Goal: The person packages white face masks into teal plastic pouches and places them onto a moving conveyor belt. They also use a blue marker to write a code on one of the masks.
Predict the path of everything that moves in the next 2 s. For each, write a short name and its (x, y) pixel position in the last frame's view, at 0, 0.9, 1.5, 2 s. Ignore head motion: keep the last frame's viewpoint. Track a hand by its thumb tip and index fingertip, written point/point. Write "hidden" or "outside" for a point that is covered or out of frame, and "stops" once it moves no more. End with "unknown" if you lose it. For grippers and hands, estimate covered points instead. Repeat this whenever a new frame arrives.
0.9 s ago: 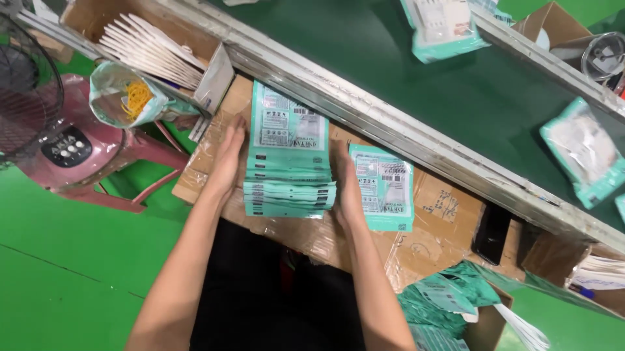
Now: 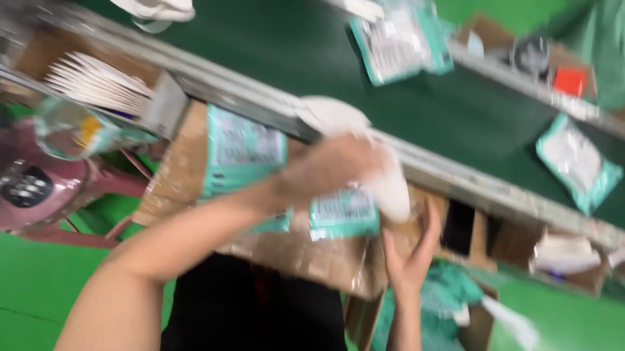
stack of white face masks: (361, 148) (385, 261) (378, 262) (385, 255)
left hand: (362, 170)/(377, 159) (366, 273)/(377, 232) (367, 277)/(369, 227) (347, 239)/(355, 230)
right hand: (389, 232)/(420, 209) (370, 274)/(428, 240) (361, 280)/(390, 253) (407, 255)/(402, 249)

